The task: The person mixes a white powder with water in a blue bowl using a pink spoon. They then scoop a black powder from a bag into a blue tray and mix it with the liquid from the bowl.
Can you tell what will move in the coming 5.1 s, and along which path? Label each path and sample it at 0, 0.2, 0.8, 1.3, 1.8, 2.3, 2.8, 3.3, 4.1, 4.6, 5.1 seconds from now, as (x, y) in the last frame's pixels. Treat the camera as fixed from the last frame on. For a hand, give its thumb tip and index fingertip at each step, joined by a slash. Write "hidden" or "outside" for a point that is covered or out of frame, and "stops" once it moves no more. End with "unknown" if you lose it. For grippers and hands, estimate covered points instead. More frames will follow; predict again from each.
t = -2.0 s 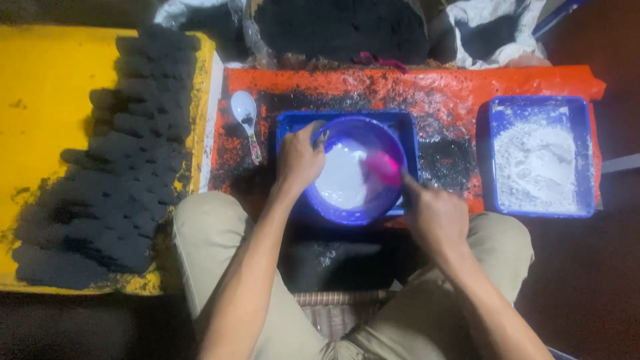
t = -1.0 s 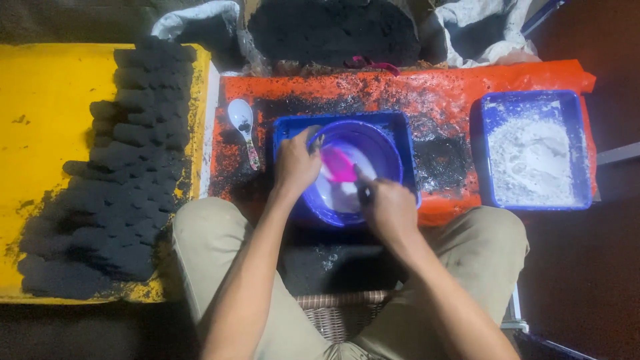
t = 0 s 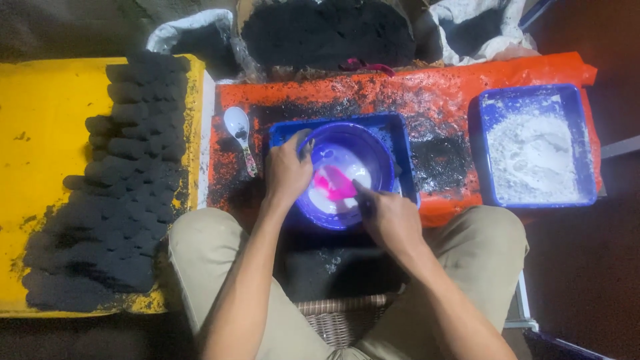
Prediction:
round blue bowl: (344, 175) (343, 176) (344, 176) (340, 178) (342, 183) (342, 182) (343, 184) (343, 188) (339, 184) (341, 183) (342, 189)
pink spoon: (339, 185) (351, 169) (336, 187) (344, 184) (341, 187) (336, 181) (331, 187) (332, 191) (334, 191) (342, 193) (375, 195)
right hand: (364, 206)/(355, 193) (375, 197)/(380, 172) (369, 206)/(362, 196) (382, 209)/(376, 192) (377, 212)/(352, 180) (364, 197)/(359, 198) (351, 207)/(339, 174) (356, 205)/(361, 206) (361, 203)/(356, 202) (384, 214)/(376, 199) (412, 190)/(414, 199)

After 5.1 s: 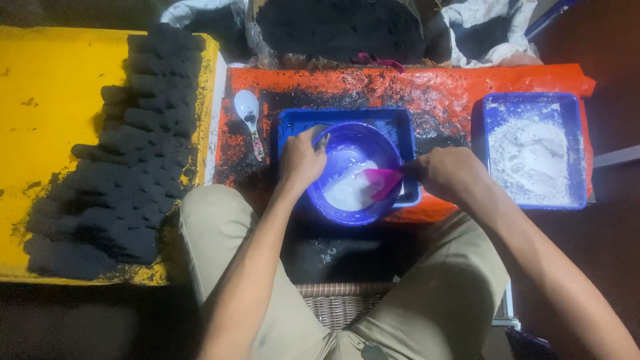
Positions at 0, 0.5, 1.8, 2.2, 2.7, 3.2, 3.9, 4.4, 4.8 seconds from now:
pink spoon: (385, 180) (356, 191) (375, 172) (347, 177) (373, 187) (358, 152) (345, 161) (373, 185) (353, 152)
right hand: (422, 176)/(422, 185) (391, 200)/(380, 190) (411, 196)/(389, 177) (369, 187)/(363, 183) (413, 205)/(411, 200) (381, 166)/(373, 153) (374, 180)/(359, 165) (398, 209)/(388, 205) (377, 177)/(367, 159)

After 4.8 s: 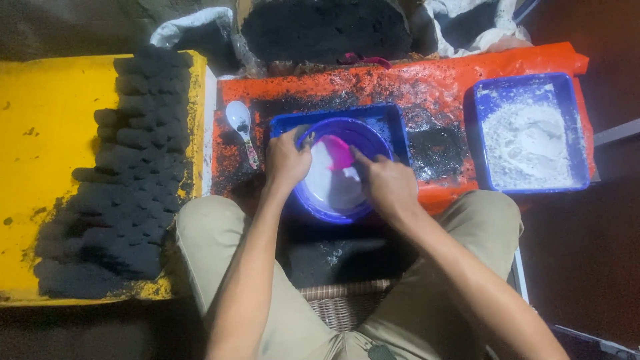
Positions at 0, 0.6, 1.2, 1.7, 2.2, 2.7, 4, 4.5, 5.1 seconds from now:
pink spoon: (339, 152) (329, 184) (354, 180) (334, 152) (342, 149) (328, 179) (363, 165) (335, 146) (326, 173)
right hand: (365, 174)/(353, 158) (358, 195)/(343, 186) (387, 194)/(370, 183) (368, 165)/(353, 160) (375, 167)/(365, 163) (352, 193)/(343, 187) (393, 178)/(383, 169) (366, 173)/(352, 147) (353, 194)/(340, 176)

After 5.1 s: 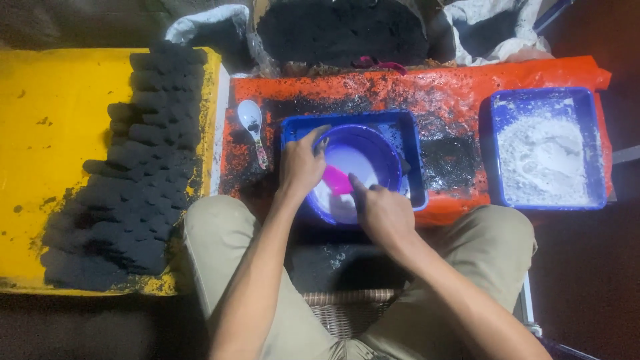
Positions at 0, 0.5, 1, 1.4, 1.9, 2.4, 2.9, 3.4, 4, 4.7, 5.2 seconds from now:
round blue bowl: (352, 175) (352, 174) (352, 174) (353, 172) (351, 172) (350, 169) (357, 171) (347, 141) (355, 129) stops
pink spoon: (338, 180) (374, 188) (356, 148) (355, 193) (370, 151) (384, 150) (375, 156) (364, 100) (369, 110) (366, 117) (378, 107)
left hand: (324, 148)/(335, 132) (322, 148)/(337, 126) (319, 150)/(334, 129) (322, 150)/(337, 128) (316, 149)/(329, 127) (313, 141)/(325, 124) (328, 143)/(339, 123) (318, 113)/(329, 92) (328, 101)/(337, 85) stops
right hand: (364, 203)/(352, 183) (396, 223)/(390, 196) (385, 173)/(374, 155) (380, 219)/(371, 205) (392, 178)/(386, 153) (407, 176)/(400, 153) (407, 187)/(398, 166) (401, 127)/(389, 105) (398, 139)/(389, 124) (393, 146)/(386, 133) (399, 128)/(395, 114)

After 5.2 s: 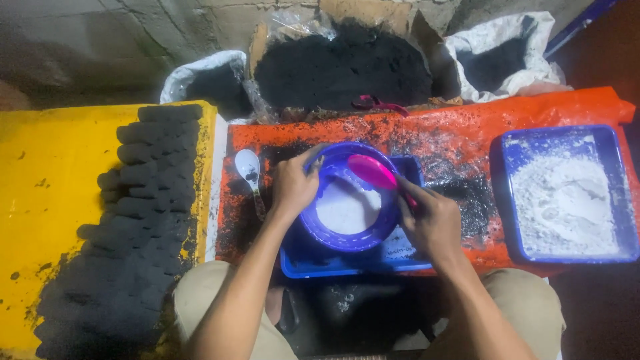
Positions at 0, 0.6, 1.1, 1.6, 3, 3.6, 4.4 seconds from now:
pink spoon: (377, 174) (387, 167) (366, 176) (370, 175) (364, 185) (370, 181) (374, 181)
right hand: (401, 197)/(395, 182) (407, 188)/(406, 175) (396, 213)/(385, 188) (399, 205)/(391, 187) (396, 216)/(387, 195) (404, 215)/(393, 190) (403, 214)/(393, 192)

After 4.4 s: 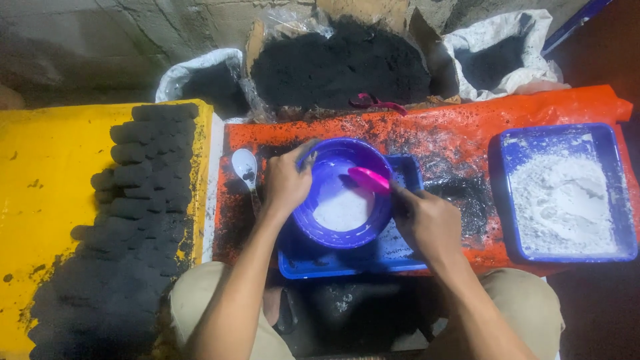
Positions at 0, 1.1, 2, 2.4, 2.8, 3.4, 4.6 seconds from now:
pink spoon: (372, 180) (371, 189) (368, 199) (359, 186) (364, 207) (380, 180) (372, 175)
left hand: (309, 164)/(322, 147) (310, 170)/(321, 149) (313, 164)/(324, 147) (315, 169)/(325, 151) (310, 166)/(322, 148) (319, 174)/(330, 152) (318, 169)/(329, 149)
right hand: (402, 214)/(392, 192) (407, 218)/(397, 203) (404, 219)/(393, 203) (390, 210)/(381, 193) (400, 226)/(394, 219) (411, 204)/(399, 190) (404, 206)/(398, 190)

